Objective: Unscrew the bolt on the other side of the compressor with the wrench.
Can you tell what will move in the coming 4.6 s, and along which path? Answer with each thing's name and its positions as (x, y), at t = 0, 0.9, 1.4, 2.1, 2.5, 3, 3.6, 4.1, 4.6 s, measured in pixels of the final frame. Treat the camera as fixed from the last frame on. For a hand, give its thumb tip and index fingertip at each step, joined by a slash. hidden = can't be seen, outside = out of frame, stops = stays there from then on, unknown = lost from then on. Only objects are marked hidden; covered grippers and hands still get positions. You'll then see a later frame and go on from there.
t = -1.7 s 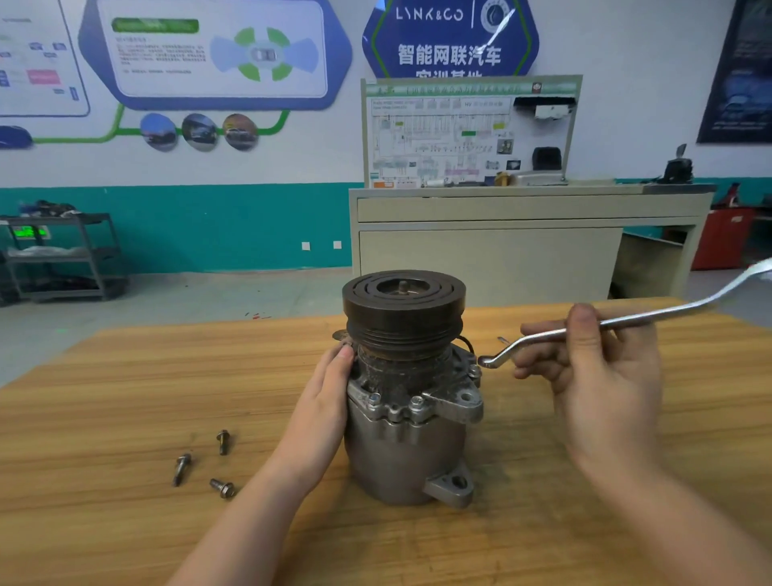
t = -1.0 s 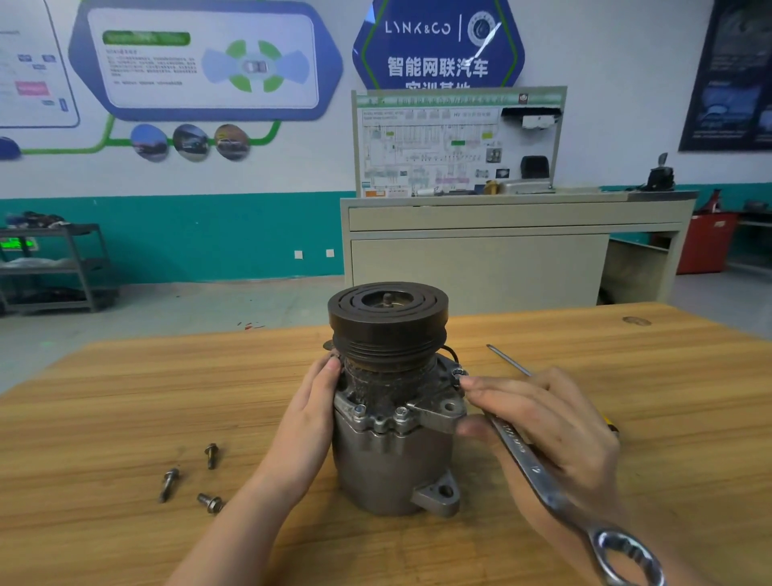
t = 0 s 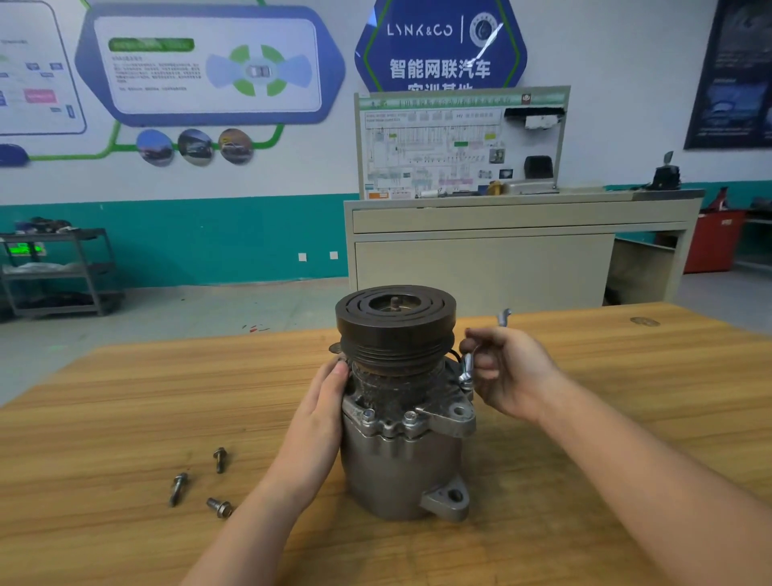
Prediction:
silver offset ring wrench: (482, 344) (621, 401) (563, 330) (607, 375) (496, 340) (624, 354) (609, 356) (581, 324) (602, 367)
right hand: (473, 333)/(476, 336) (565, 360)/(555, 364) (562, 309)/(539, 321) (592, 347)/(566, 364) (496, 318)/(486, 331) (575, 333)/(554, 343) (586, 328)/(543, 344) (552, 311)/(536, 326) (525, 340)/(506, 354)

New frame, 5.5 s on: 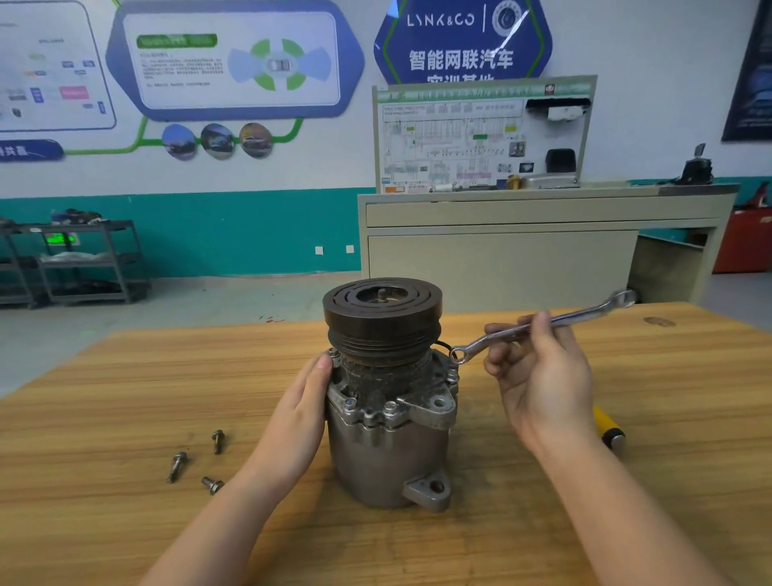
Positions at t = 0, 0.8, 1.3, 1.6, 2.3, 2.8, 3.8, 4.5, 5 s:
silver offset ring wrench: (545, 324) (549, 425) (494, 332) (576, 329) (607, 387) (543, 325) (598, 378) (529, 386) (552, 381)
right hand: (540, 312)/(521, 320) (472, 371)/(455, 376) (492, 313)/(475, 319) (561, 310)/(532, 326) (536, 342)/(515, 354) (543, 309)/(523, 315) (524, 340)/(489, 362) (444, 380)/(449, 365) (452, 374)/(440, 371)

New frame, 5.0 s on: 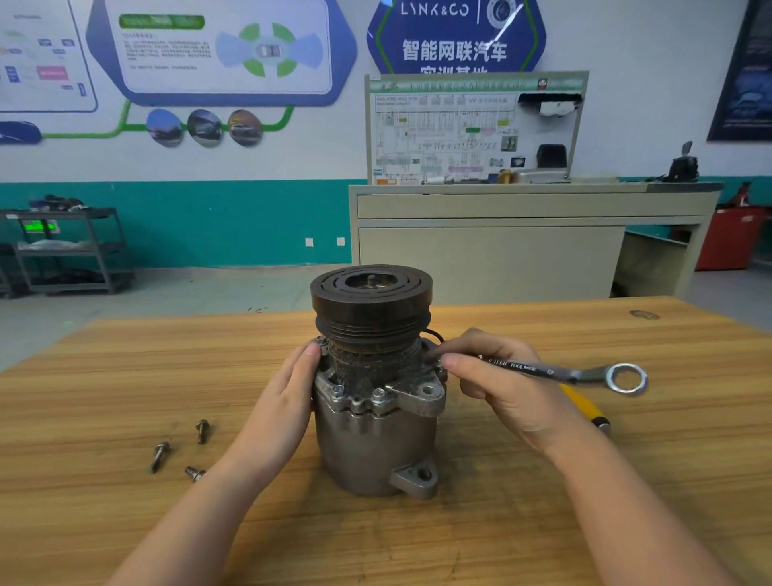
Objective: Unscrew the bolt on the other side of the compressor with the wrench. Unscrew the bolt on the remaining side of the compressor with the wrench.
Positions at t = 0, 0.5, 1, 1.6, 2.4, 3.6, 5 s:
silver offset ring wrench: (540, 370) (534, 366) (526, 365) (544, 364) (540, 362) (586, 376) (587, 367)
short steel flange bolt: (440, 362) (440, 362) (437, 362) (440, 362) (440, 361) hidden (175, 481)
left hand: (312, 339)/(341, 333) (313, 339)/(344, 336) (311, 341)/(333, 327) (312, 340)/(347, 334) (315, 339)/(346, 331) (180, 384)/(177, 404) (297, 350)/(309, 334)
right hand: (441, 362)/(429, 360) (442, 361)/(433, 359) (437, 362)/(432, 359) (445, 356)/(428, 358) (439, 362)/(427, 356) (491, 304)/(468, 313) (553, 314)/(527, 330)

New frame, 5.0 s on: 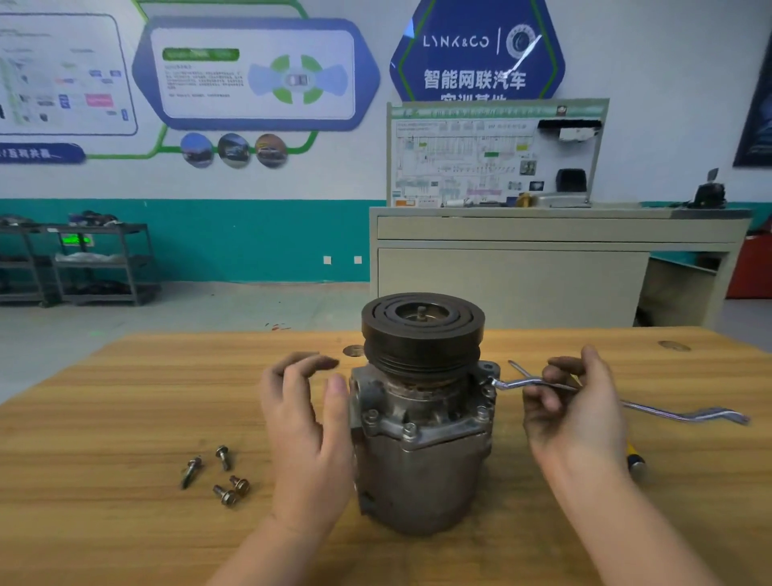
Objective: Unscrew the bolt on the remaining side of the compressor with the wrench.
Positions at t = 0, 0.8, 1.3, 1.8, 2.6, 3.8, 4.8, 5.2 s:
silver offset ring wrench: (621, 402) (636, 389) (650, 344) (627, 374) (552, 349) (547, 355) (607, 395) (548, 354)
left hand: (332, 375)/(342, 358) (399, 405)/(387, 363) stops
right hand: (584, 346)/(558, 362) (563, 320)/(538, 358) (605, 309)/(601, 313) (544, 347)/(537, 357) (558, 330)/(538, 332) (545, 335)/(524, 337) (545, 360)/(502, 373) (535, 336)/(526, 333)

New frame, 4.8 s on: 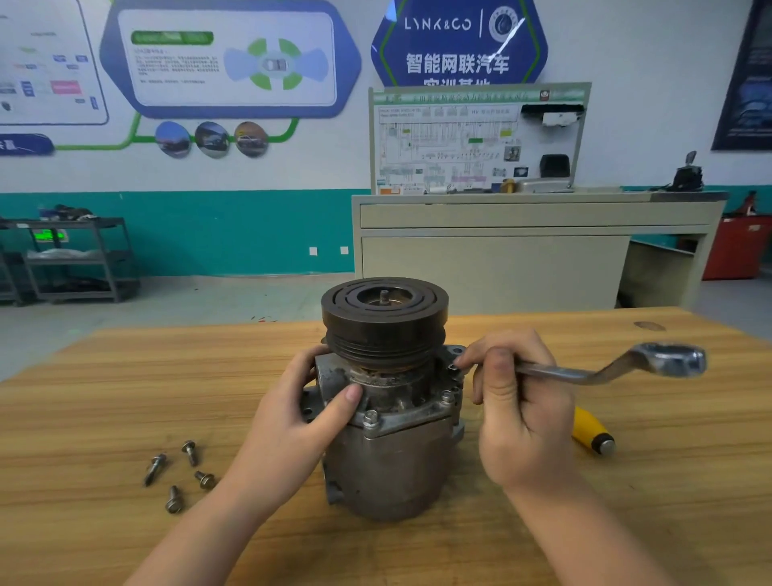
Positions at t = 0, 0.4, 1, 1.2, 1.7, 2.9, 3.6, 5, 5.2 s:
silver offset ring wrench: (567, 373) (519, 336) (574, 320) (458, 420) (525, 337) (610, 393) (518, 330) (548, 337) (503, 326)
right hand: (504, 341)/(466, 355) (507, 318)/(497, 316) (517, 314)/(498, 327) (432, 375)/(438, 377) (527, 320)/(504, 324) (545, 317)/(501, 360) (475, 304)/(503, 328) (490, 316)/(513, 341) (466, 309)/(485, 325)

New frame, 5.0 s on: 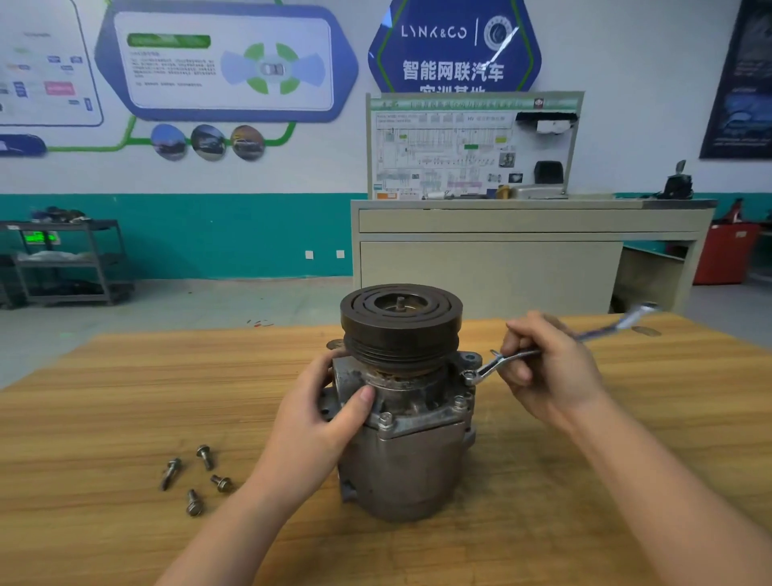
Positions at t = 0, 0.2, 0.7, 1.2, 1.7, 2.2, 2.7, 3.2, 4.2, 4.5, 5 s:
silver offset ring wrench: (560, 343) (515, 332) (618, 359) (610, 364) (565, 340) (579, 443) (511, 330) (607, 356) (605, 351) (604, 407) (536, 344)
right hand: (503, 322)/(527, 347) (478, 315)/(497, 332) (528, 309)/(520, 355) (519, 321)/(522, 363) (526, 300)/(533, 330) (468, 351)/(503, 401) (473, 316)/(499, 335) (527, 301)/(518, 351) (531, 314)/(538, 336) (481, 336)/(500, 389) (493, 325)/(513, 340)

